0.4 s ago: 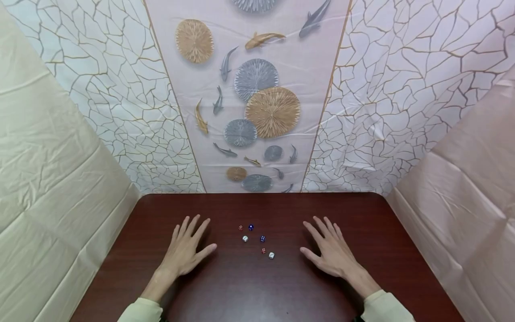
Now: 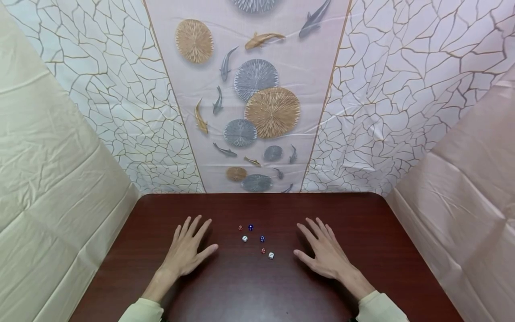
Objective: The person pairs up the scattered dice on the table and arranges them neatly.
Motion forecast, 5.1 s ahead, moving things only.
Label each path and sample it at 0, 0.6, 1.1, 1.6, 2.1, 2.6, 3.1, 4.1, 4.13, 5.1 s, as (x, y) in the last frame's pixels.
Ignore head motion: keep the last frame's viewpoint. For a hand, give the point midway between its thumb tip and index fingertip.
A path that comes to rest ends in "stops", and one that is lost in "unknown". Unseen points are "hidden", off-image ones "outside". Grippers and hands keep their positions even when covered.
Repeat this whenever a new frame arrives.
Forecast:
left hand: (220, 231) (225, 229) (234, 231) (241, 233) (245, 234) (248, 235) (250, 237) stops
right hand: (301, 236) (293, 238) (288, 241) (283, 246) (278, 250) (276, 253) (275, 254) stops

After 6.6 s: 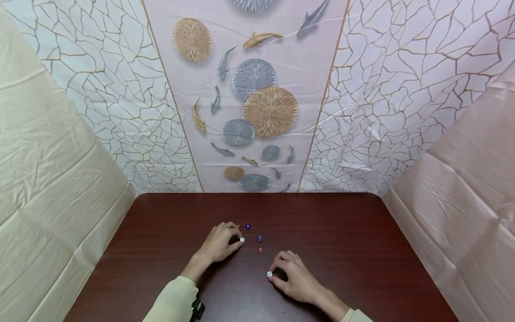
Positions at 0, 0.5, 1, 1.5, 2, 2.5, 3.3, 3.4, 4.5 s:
white die: (242, 240) (241, 240) (241, 243) (244, 254) (251, 263) (260, 269) (263, 272) stops
left hand: (247, 240) (247, 240) (246, 243) (250, 253) (257, 262) (265, 268) (269, 272) stops

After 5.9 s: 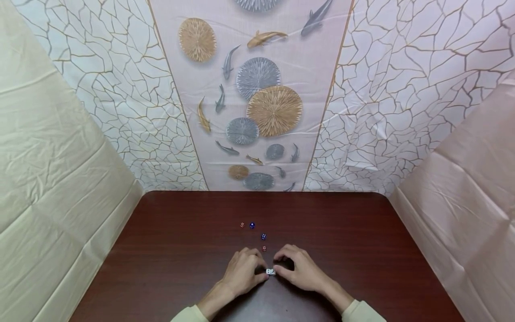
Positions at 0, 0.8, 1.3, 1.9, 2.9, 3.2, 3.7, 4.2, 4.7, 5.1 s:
red die: (264, 248) (264, 248) (264, 248) (264, 248) (265, 248) (267, 250) (271, 256) stops
right hand: (278, 262) (275, 249) (270, 246) (269, 246) (270, 247) (272, 249) (275, 254) (278, 258) stops

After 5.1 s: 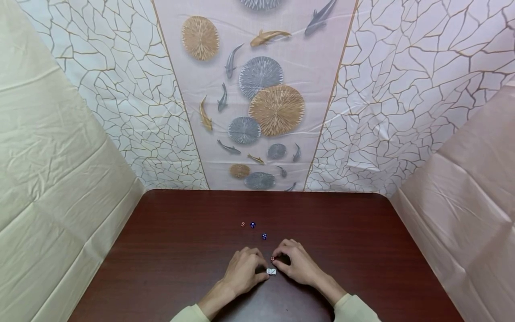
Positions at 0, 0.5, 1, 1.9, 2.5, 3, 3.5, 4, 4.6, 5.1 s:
left hand: (274, 272) (274, 272) (274, 271) (255, 243) (247, 227) (248, 224) (248, 223) (249, 223) (249, 226) (249, 230)

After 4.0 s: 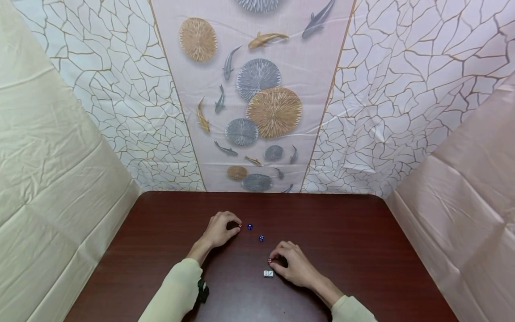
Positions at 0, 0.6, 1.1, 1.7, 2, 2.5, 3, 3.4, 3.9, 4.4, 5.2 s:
red die: (240, 225) (239, 226) (241, 231) (246, 241) (250, 249) (257, 254) (263, 259) stops
left hand: (246, 225) (246, 227) (247, 231) (252, 242) (255, 247) (262, 253) (268, 258) stops

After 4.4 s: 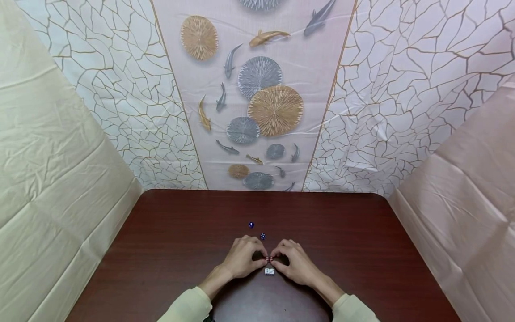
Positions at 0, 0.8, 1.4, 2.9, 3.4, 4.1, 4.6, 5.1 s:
right hand: (275, 259) (276, 259) (277, 255) (271, 235) stops

